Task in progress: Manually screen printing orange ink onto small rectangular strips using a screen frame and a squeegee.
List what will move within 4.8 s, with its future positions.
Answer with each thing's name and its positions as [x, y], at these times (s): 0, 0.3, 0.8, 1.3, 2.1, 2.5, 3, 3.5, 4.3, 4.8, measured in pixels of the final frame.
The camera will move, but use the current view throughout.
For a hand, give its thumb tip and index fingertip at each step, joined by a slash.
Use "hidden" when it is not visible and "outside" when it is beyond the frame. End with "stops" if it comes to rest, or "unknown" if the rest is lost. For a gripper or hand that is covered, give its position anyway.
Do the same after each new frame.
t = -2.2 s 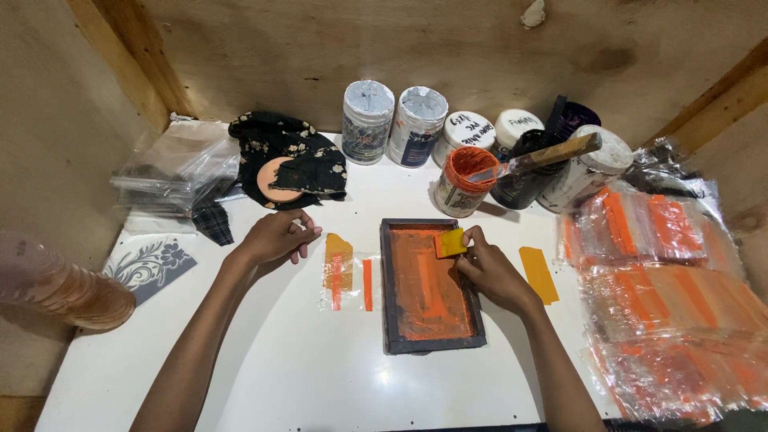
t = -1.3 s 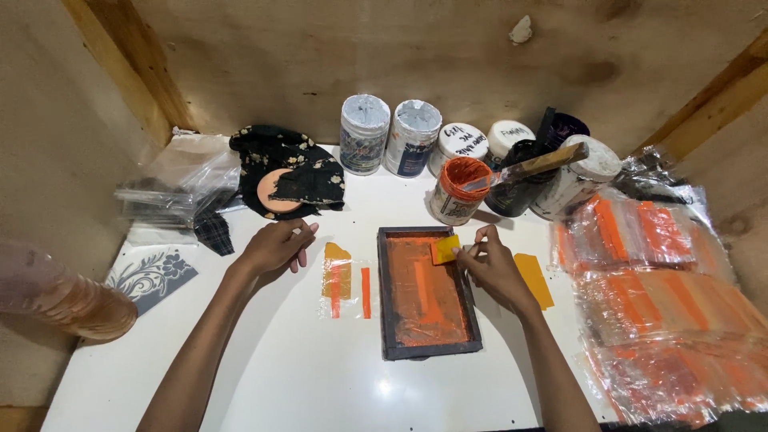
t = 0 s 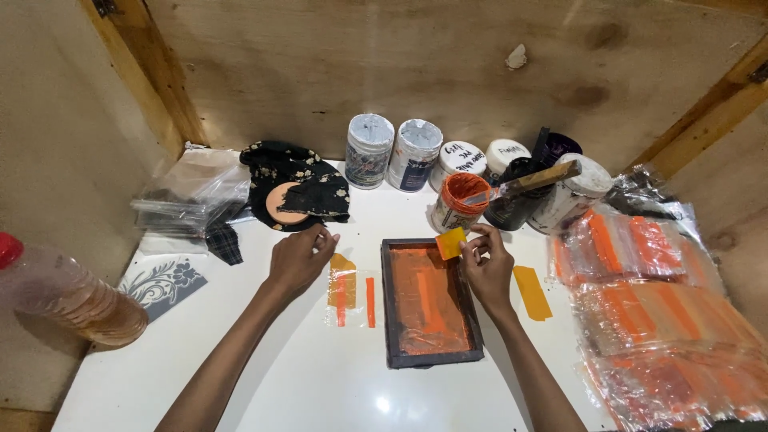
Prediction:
yellow squeegee: [450, 244] [442, 246] [433, 248] [432, 247] [433, 249] [433, 251] [432, 254] [433, 257] [433, 260] [429, 248]
left hand: [333, 241]/[330, 245] [382, 275]/[378, 242] [396, 289]/[392, 256] stops
right hand: [464, 242]/[472, 229] [453, 246]/[450, 239] [446, 248]/[440, 245] [445, 247]/[440, 246] [441, 249]/[440, 247] [441, 253]/[438, 252] [443, 254]/[437, 252] [442, 257]/[437, 256] [445, 263]/[439, 260] [438, 250]/[438, 248]

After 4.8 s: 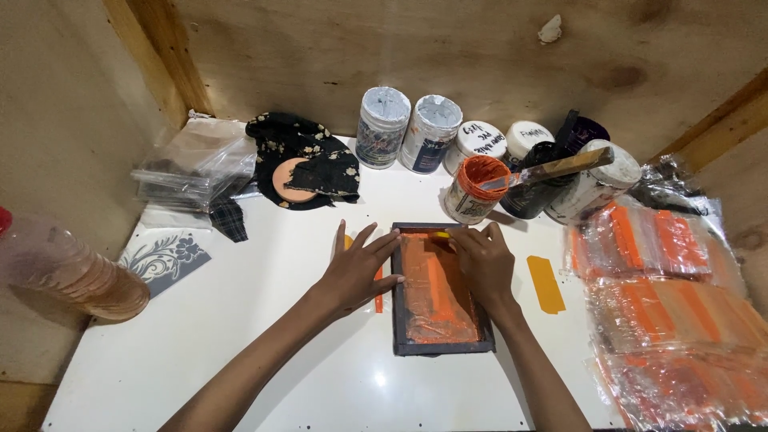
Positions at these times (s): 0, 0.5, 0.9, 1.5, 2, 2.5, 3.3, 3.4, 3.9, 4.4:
yellow squeegee: [442, 235] [436, 236] [433, 239] [431, 240] [427, 243] [426, 244] [424, 250] [423, 250] [425, 251] [426, 257]
right hand: [452, 238]/[452, 236] [444, 237]/[444, 236] [443, 240]/[441, 239] [441, 244]/[437, 241] [437, 245]/[434, 246] [436, 251]/[433, 249] [438, 254]/[430, 253] [441, 254]/[431, 253] [445, 260]/[434, 254] [446, 264]/[434, 261]

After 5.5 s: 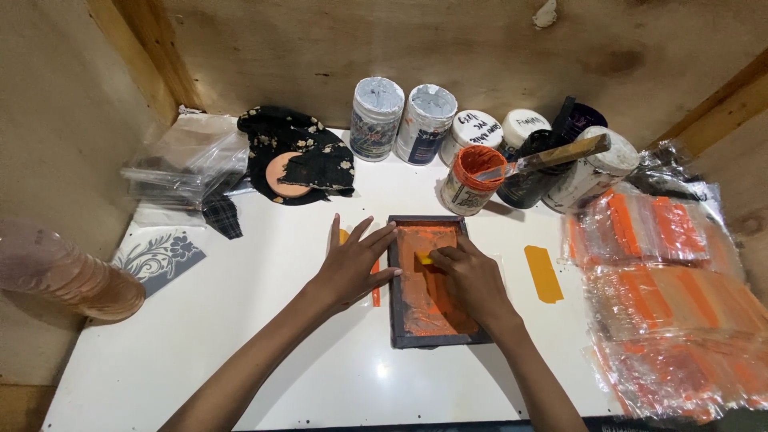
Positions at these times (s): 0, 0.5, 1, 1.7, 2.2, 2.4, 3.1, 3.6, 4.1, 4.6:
yellow squeegee: [425, 258] [427, 271] [428, 282] [429, 295] [431, 305] [431, 306] [435, 294] [451, 236] stops
left hand: [400, 272]/[396, 235] [401, 271]/[396, 236] [401, 271]/[396, 235] [399, 272]/[395, 231] [399, 272]/[394, 231] [399, 271]/[395, 231] [399, 272]/[395, 231] [402, 273]/[396, 235] [406, 268]/[397, 235] [326, 210]/[331, 203]
right hand: [446, 264]/[429, 258] [452, 280]/[432, 271] [454, 292]/[433, 281] [456, 311]/[439, 288] [469, 318]/[442, 299] [466, 320]/[442, 299] [450, 300]/[448, 306] [466, 237]/[459, 218] [471, 230]/[470, 218] [465, 230]/[469, 215]

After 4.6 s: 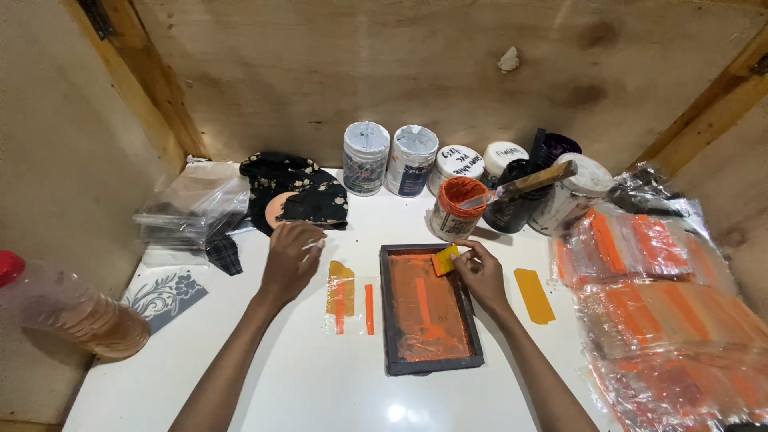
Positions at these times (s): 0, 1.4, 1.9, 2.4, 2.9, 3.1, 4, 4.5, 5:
left hand: [320, 243]/[325, 237] [326, 280]/[327, 275] [329, 283]/[329, 279] [334, 277]/[335, 269] [329, 290]/[334, 268] stops
right hand: [454, 255]/[457, 241] [457, 272]/[456, 240] [458, 272]/[455, 242] [458, 273]/[453, 243] [460, 276]/[458, 256] [459, 278]/[458, 262] [458, 277]/[456, 270] stops

